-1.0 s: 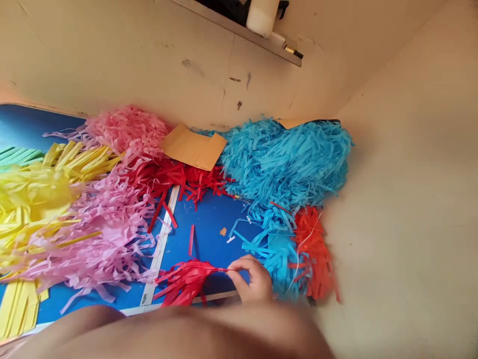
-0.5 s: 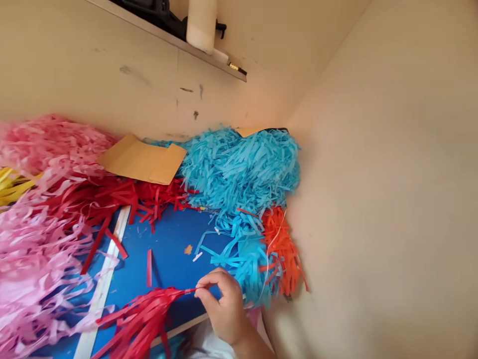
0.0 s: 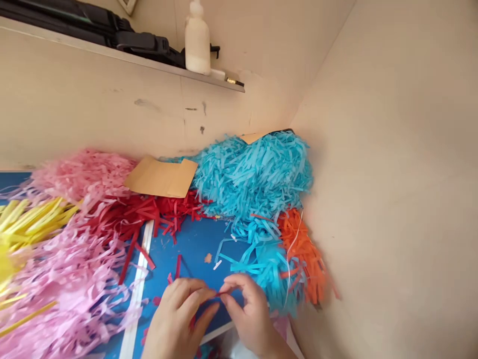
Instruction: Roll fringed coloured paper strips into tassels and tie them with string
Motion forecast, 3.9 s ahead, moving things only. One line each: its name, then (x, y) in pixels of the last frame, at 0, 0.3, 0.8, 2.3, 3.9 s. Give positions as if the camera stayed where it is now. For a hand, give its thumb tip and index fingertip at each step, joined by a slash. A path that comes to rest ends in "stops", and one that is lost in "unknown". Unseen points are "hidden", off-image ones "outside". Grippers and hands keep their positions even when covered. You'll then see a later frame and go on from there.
red paper tassel: (183, 311) (159, 308) (176, 338) (201, 314) outside
white string: (291, 245) (291, 245) (291, 245) (299, 233) hidden
left hand: (215, 305)/(213, 295) (211, 300)/(216, 302) (213, 300)/(215, 305) (211, 284)/(206, 282) outside
right hand: (227, 295)/(225, 284) (227, 296)/(225, 283) (225, 298)/(224, 286) (298, 223)/(292, 227) unknown

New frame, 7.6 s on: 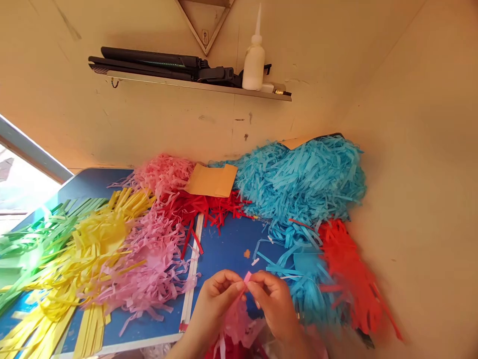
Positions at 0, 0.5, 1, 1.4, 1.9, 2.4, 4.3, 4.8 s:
pink paper tassel: (239, 317) (243, 296) (239, 322) (239, 324) (242, 317) (241, 339) (209, 354) hidden
white string: hidden hidden (256, 277) (254, 284) (257, 283) (269, 300) hidden hidden
left hand: (246, 281)/(242, 288) (253, 293)/(251, 293) (247, 282)/(245, 285) (247, 282)/(245, 286) (254, 296)/(252, 302) (263, 305)/(256, 303) (158, 265)/(164, 264) (116, 231)/(108, 238)
right hand: (247, 280)/(245, 290) (255, 283)/(250, 283) (258, 279)/(255, 275) (257, 287)/(257, 284) (260, 296)/(254, 281) (261, 293)/(255, 298) unknown

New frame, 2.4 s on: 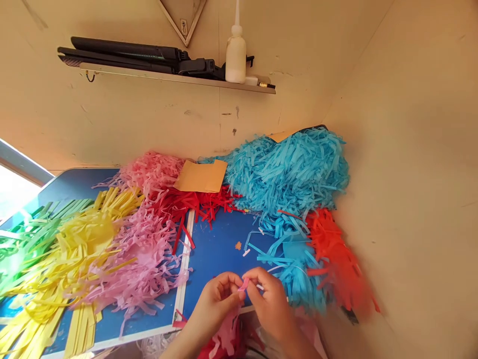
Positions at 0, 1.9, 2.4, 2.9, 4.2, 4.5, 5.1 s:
pink paper tassel: (230, 324) (223, 333) stops
yellow fringed paper strip: hidden hidden (83, 232) (91, 238) (84, 242) (83, 243) (80, 253)
left hand: (249, 290)/(244, 290) (147, 261)/(154, 260) (103, 231)/(95, 239) (95, 232)/(91, 240) (105, 249)/(98, 253) (101, 246)/(93, 252) (93, 251)/(72, 260)

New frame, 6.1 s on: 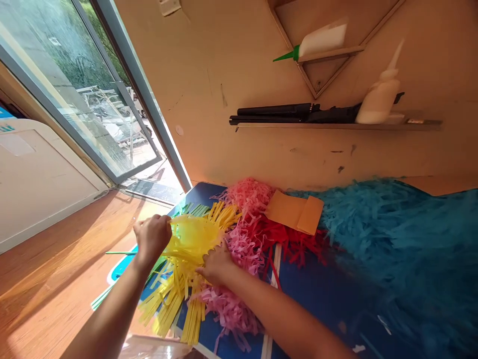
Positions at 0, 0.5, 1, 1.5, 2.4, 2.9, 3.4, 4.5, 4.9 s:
yellow fringed paper strip: (191, 239) (184, 237) (182, 190) (266, 242) (331, 323) (335, 333) (327, 324) (332, 322) (328, 316)
left hand: (168, 220)/(171, 222) (182, 203)/(183, 208) (171, 160)/(178, 167) (256, 251)/(262, 239) outside/(335, 334) (320, 344)/(326, 350) (308, 308)/(304, 317) (311, 320)/(314, 326) (313, 320)/(309, 313)
right hand: (195, 267)/(201, 260) (196, 249)/(195, 245) (208, 256)/(207, 251) (257, 251)/(244, 250) outside/(350, 332) outside/(349, 358) (343, 318)/(341, 322) (358, 344)/(340, 328) (347, 326)/(350, 331)

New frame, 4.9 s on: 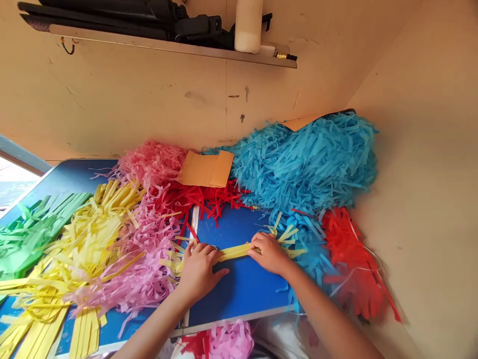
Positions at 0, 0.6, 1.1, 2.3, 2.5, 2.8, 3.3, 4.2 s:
left hand: (224, 262)/(222, 258) (220, 261)/(221, 255) (224, 258)/(226, 261) (226, 256)/(231, 255) (227, 255)/(230, 255) (224, 250)/(228, 254) (219, 251)/(218, 254) (226, 253)/(230, 257)
right hand: (250, 250)/(251, 253) (251, 251)/(250, 250) (257, 253)/(252, 256) (244, 255)/(244, 254) (243, 249)/(245, 252) (242, 251)/(243, 251) (250, 247)/(253, 250) (239, 246)/(241, 251)

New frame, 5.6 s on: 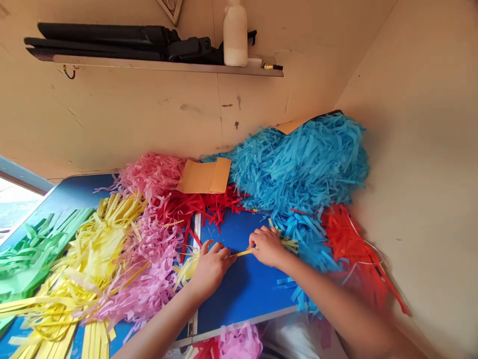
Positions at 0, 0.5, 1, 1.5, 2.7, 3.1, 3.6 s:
yellow fringed paper strip: (243, 253) (235, 256) (251, 292) (242, 306) (239, 320) (240, 324) (233, 318)
white string: hidden hidden hidden hidden (253, 295) (256, 283) hidden
left hand: (232, 259)/(237, 259) (232, 257)/(235, 262) (240, 280)/(246, 277) (233, 274)/(236, 272) (248, 273)/(246, 278) (251, 278)/(254, 284) (253, 284)/(254, 288)
right hand: (250, 249)/(249, 249) (239, 255)/(241, 259) (246, 279)/(248, 286) (240, 254)/(240, 259) (251, 272)/(249, 274) (256, 276)/(254, 280) (258, 281)/(257, 290)

